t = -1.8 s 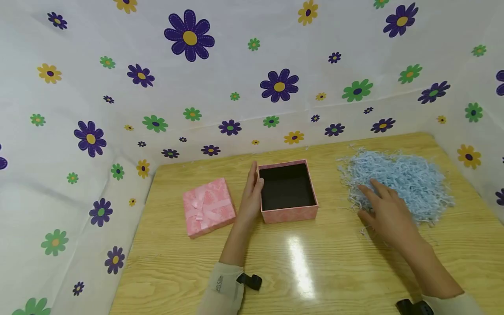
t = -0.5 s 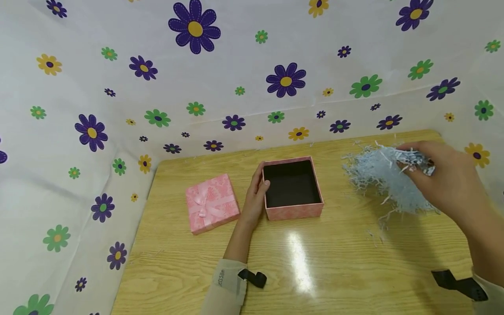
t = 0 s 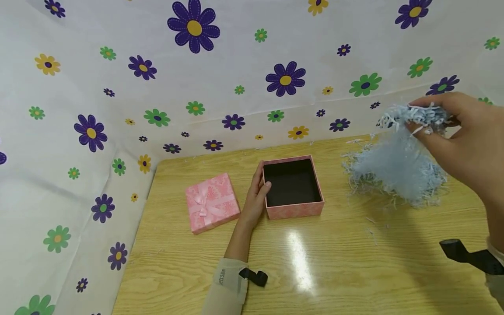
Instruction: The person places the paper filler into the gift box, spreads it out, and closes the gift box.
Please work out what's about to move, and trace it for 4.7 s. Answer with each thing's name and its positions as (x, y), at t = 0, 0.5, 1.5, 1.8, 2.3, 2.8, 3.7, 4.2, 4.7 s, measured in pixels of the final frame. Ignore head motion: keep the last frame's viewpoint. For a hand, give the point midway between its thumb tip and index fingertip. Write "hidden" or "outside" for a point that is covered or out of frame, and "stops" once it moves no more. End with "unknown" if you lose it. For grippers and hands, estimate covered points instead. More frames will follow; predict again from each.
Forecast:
light blue shredded paper filler: (409, 136) (393, 99) (279, 144) (285, 166) (382, 184) (382, 184) (380, 186) (386, 174) (395, 163)
right hand: (411, 115) (388, 91) (277, 135) (284, 160) (292, 176) (357, 171) (378, 182) (405, 150) (420, 124)

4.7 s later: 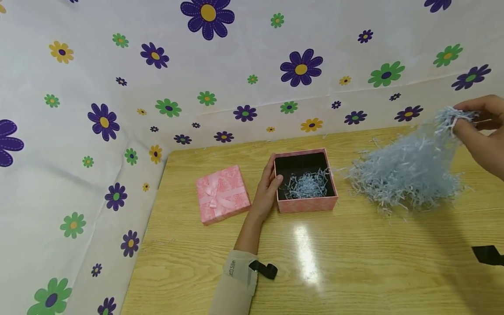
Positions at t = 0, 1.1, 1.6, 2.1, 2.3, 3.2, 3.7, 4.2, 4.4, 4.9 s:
light blue shredded paper filler: (421, 157) hidden hidden (301, 109) (294, 142) (301, 179) (391, 186) (391, 186) (391, 186) (389, 175)

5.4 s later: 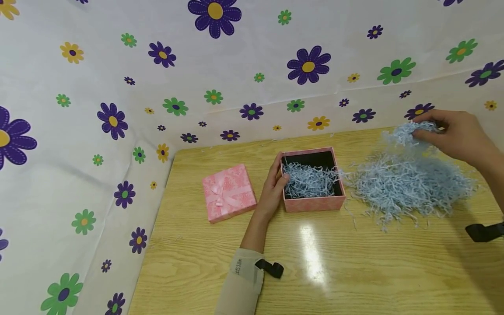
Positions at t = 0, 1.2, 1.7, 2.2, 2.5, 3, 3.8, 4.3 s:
light blue shredded paper filler: (411, 140) (421, 62) (375, 95) (338, 121) (318, 135) (314, 165) (396, 188) (397, 184)
right hand: (410, 128) (428, 45) unknown

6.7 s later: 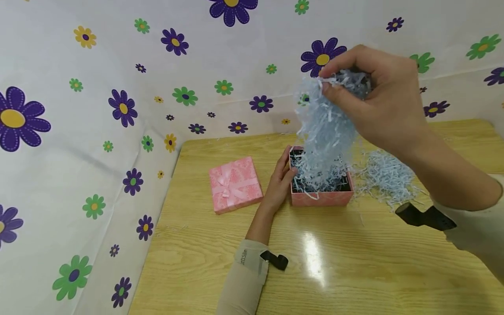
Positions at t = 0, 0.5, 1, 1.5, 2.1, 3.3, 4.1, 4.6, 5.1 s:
light blue shredded paper filler: (329, 123) (318, 164) (317, 174) (310, 174) (319, 171) (389, 178) (341, 124) (310, 172) (308, 171)
right hand: (323, 86) (311, 147) (311, 167) (305, 180) (362, 157) (383, 170) (336, 120) (308, 163) (303, 167)

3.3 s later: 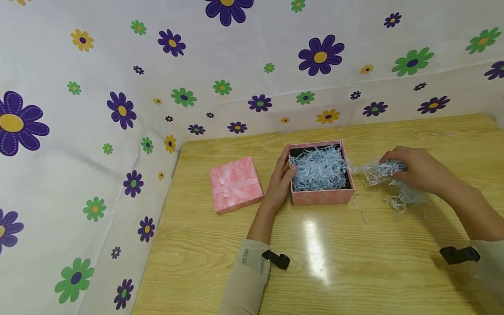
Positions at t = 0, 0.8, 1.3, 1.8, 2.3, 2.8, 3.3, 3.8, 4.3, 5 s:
light blue shredded paper filler: (390, 175) (339, 122) (309, 171) (308, 169) (312, 172) (307, 173) (316, 172) (309, 174) (317, 172) (308, 171)
right hand: (383, 167) (334, 118) (307, 162) (303, 166) (313, 170) (303, 177) (315, 164) (311, 177) (316, 162) (311, 180)

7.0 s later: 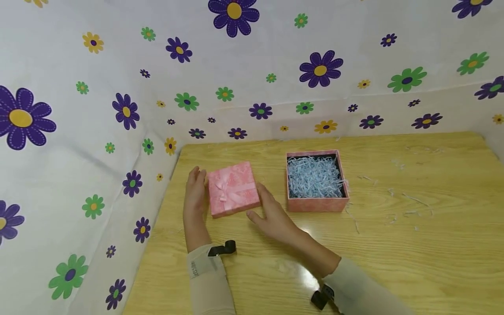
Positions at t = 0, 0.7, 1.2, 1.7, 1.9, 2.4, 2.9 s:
pink gift box lid with ribbon bow: (233, 188) (236, 181) (265, 169) (305, 172) (317, 171) stops
left hand: (204, 167) (211, 159) (233, 148) (270, 151) (282, 154) stops
right hand: (253, 195) (258, 196) (291, 184) (335, 178) (347, 177) stops

